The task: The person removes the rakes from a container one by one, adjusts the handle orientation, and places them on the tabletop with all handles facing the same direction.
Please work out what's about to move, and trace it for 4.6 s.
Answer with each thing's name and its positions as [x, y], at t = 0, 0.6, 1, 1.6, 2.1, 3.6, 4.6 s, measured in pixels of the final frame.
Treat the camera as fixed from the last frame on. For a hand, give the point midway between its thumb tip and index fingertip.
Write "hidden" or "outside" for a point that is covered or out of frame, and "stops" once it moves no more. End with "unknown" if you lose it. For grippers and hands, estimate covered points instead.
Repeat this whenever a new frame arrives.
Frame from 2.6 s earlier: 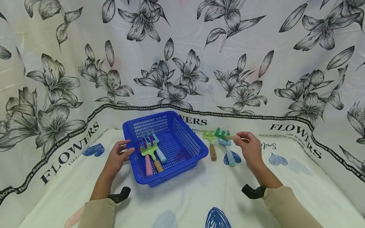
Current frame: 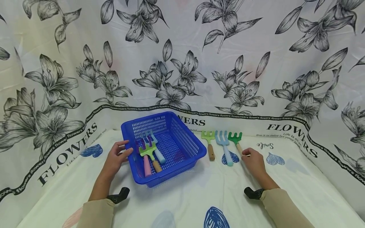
right hand: [240, 156] [239, 154] [235, 148] [218, 144] [208, 143] [161, 147] [144, 157]

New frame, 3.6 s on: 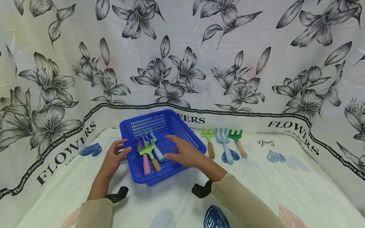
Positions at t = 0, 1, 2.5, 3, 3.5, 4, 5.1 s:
light green rake with wooden handle: [151, 156] [151, 156] [156, 152] [157, 153] [161, 147] [161, 144] [160, 135]
right hand: [160, 146] [143, 156] [146, 163] [146, 157] [148, 151] [153, 146] [170, 131]

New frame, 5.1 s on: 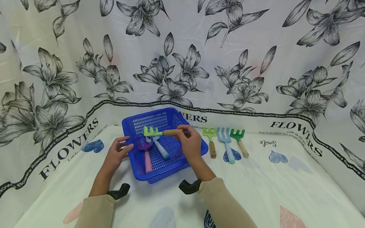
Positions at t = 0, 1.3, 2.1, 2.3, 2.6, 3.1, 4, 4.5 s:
light green rake with wooden handle: [163, 133] [195, 132] [214, 129] [220, 131] [227, 135] [239, 137] [256, 142] [261, 144]
right hand: [173, 129] [207, 131] [228, 128] [233, 129] [239, 134] [246, 138] [259, 141] [263, 145]

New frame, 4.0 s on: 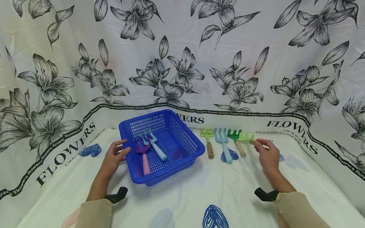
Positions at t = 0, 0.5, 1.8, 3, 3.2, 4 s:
right hand: [255, 141] [259, 145] [260, 154] [252, 142] [246, 142] [216, 143]

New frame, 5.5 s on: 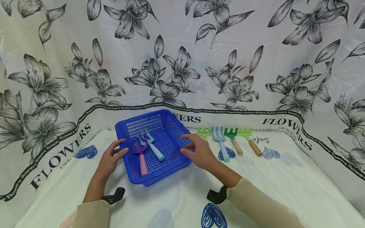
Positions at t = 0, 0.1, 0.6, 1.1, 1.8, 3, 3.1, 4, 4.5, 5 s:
light blue plastic rake: [152, 146] [152, 146] [152, 146] [152, 146] [152, 146] [152, 147] [152, 147] [155, 148] [156, 147] [161, 140]
right hand: [177, 144] [173, 144] [160, 145] [152, 149] [152, 156] [152, 159] [151, 159] [151, 161] [150, 153] [155, 143]

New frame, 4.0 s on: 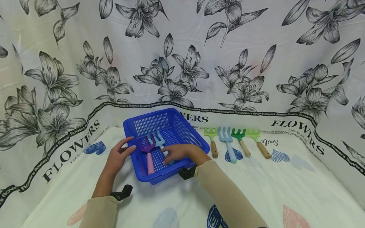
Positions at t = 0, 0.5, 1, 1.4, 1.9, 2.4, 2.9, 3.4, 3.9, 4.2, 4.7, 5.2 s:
light blue plastic rake: [162, 147] [163, 146] [168, 139] [170, 138] [170, 137] [169, 137] [171, 141] [171, 144] [185, 134] [192, 133] [202, 131] [214, 130]
right hand: [157, 160] [157, 151] [162, 142] [165, 138] [167, 139] [168, 135] [172, 129] [178, 132] [198, 133] [207, 133] [218, 135] [227, 135]

